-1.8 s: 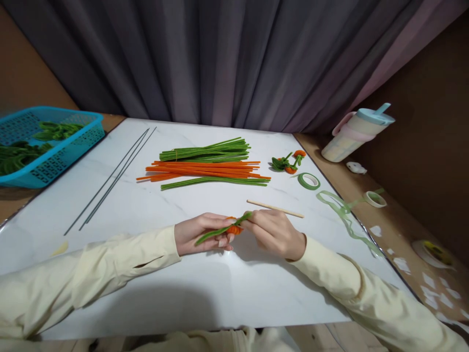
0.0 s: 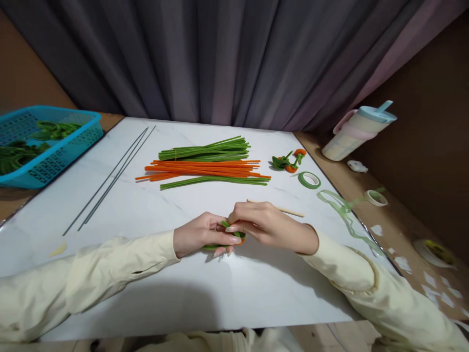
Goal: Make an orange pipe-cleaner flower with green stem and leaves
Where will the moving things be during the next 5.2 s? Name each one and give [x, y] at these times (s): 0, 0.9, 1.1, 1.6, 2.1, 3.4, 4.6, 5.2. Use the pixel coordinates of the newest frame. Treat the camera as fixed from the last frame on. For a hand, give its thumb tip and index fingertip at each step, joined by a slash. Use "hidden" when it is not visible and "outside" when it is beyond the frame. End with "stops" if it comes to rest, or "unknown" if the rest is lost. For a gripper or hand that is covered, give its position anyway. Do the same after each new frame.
orange pipe-cleaner flower with green stem: [234, 233] [236, 228] [236, 227] [235, 229] [235, 225] [235, 221] [242, 221] [248, 224]
left hand: [243, 241]/[233, 249] [241, 237]/[239, 243] [240, 232]/[245, 225] [243, 234]/[237, 231] [235, 228]/[236, 226] [234, 220]/[237, 222] [242, 209]/[242, 218] [233, 234]/[255, 228]
right hand: [234, 224]/[234, 232] [249, 222]/[252, 228] [249, 228]/[253, 235] [244, 232]/[253, 240] [240, 220]/[248, 238] [255, 225]/[248, 233] [247, 216]/[252, 226] [255, 205]/[263, 234]

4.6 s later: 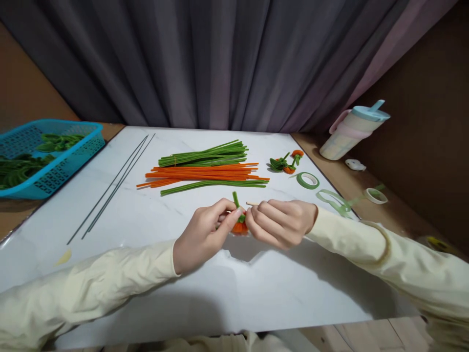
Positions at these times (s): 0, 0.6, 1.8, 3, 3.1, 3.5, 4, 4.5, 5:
orange pipe-cleaner flower with green stem: [240, 224] [245, 227] [241, 204] [239, 205] [242, 197] [240, 206] [248, 197] [250, 202] [242, 206]
left hand: [239, 212]/[240, 221] [232, 237]/[252, 230] [234, 213]/[240, 215] [232, 202]/[234, 205] [233, 200]/[230, 196] [242, 229]/[235, 238] [239, 207]/[243, 206] [231, 213]/[247, 207] [228, 214]/[235, 217]
right hand: [245, 219]/[251, 228] [251, 208]/[260, 235] [251, 203]/[254, 212] [246, 202]/[251, 211] [252, 197]/[255, 205] [246, 203]/[252, 210] [257, 196]/[259, 203] [263, 206]/[261, 213] [250, 206]/[242, 204]

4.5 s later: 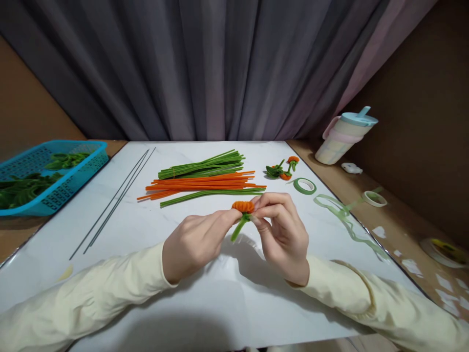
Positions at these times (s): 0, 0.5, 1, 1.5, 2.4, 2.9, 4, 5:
orange pipe-cleaner flower with green stem: [244, 211] [238, 216] [237, 223] [239, 220] [228, 222] [228, 224] [229, 229] [231, 239]
left hand: [227, 223]/[241, 217] [225, 223]/[231, 227] [223, 226]/[231, 226] [235, 233]/[236, 228] [231, 220]/[230, 228] [230, 224]/[229, 229] [232, 228]/[229, 236] [238, 249]/[238, 245]
right hand: [256, 215]/[254, 222] [245, 215]/[237, 214] [242, 211]/[244, 219] [246, 218]/[248, 224] [229, 238]/[238, 235] [238, 229]/[241, 241] [240, 229]/[228, 218] [237, 242]/[232, 239]

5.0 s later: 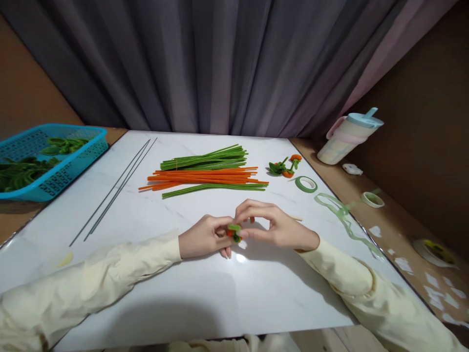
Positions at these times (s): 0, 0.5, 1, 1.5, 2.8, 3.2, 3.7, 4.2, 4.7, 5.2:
orange pipe-cleaner flower with green stem: [234, 232] [233, 228] [230, 219] [230, 225] [232, 230] [235, 231] [236, 228] [238, 208] [230, 213] [228, 210]
left hand: [241, 241]/[240, 238] [236, 235]/[239, 227] [239, 222]/[235, 217] [230, 223]/[232, 229] [217, 216]/[220, 228] [232, 222]/[231, 230] [220, 219]/[224, 230] [233, 214]/[225, 228] [228, 219]/[221, 226] [226, 214]/[220, 219]
right hand: [241, 234]/[236, 232] [243, 211]/[253, 224] [248, 221]/[236, 219] [244, 228]/[239, 226] [243, 227]/[239, 228] [242, 230]/[240, 227] [247, 227]/[246, 230] [239, 220]/[244, 236] [231, 224]/[237, 238] [229, 228]/[235, 244]

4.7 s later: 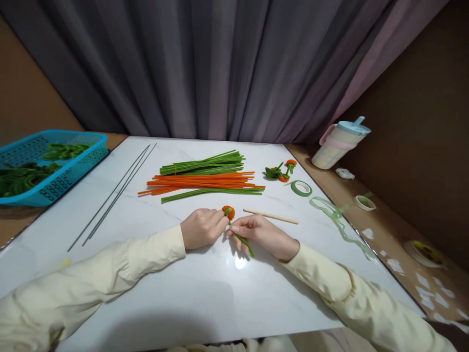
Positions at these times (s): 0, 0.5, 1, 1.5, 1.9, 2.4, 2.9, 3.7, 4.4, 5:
orange pipe-cleaner flower with green stem: [229, 216] [226, 214] [228, 214] [235, 219] [237, 211] [236, 217] [237, 231] [235, 225] [233, 220] [234, 225]
left hand: [226, 222]/[219, 229] [224, 218]/[218, 223] [225, 217]/[219, 222] [225, 222]/[230, 221] [231, 210]/[232, 221] [235, 212]/[230, 223] [235, 226]/[227, 236] [240, 232]/[241, 226] [238, 218]/[230, 212] [240, 221]/[244, 219]
right hand: [230, 227]/[235, 241] [227, 231]/[233, 247] [229, 235]/[229, 242] [235, 211]/[235, 218] [240, 209]/[235, 210] [243, 222]/[235, 207] [239, 219]/[241, 226] [238, 216]/[241, 221] [235, 222]/[242, 225] [241, 225]/[244, 227]

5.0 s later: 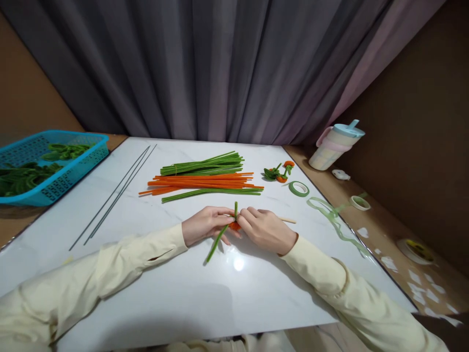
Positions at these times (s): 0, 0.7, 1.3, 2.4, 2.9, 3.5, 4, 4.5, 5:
orange pipe-cleaner flower with green stem: [234, 224] [236, 220] [237, 217] [238, 214] [235, 216] [233, 220] [233, 223] stops
left hand: [240, 220]/[243, 219] [238, 220]/[239, 214] [236, 218]/[238, 212] [231, 223]/[228, 226] [247, 228]/[235, 240] [238, 209]/[240, 218] [238, 214]/[243, 219] [239, 218]/[242, 216] [238, 219]/[242, 215]
right hand: [240, 224]/[243, 227] [243, 220]/[244, 229] [242, 214]/[245, 228] [244, 217]/[243, 227] [239, 219]/[241, 231] [239, 222]/[240, 232] [235, 220]/[242, 231] [235, 227]/[235, 232] [235, 226]/[241, 237]

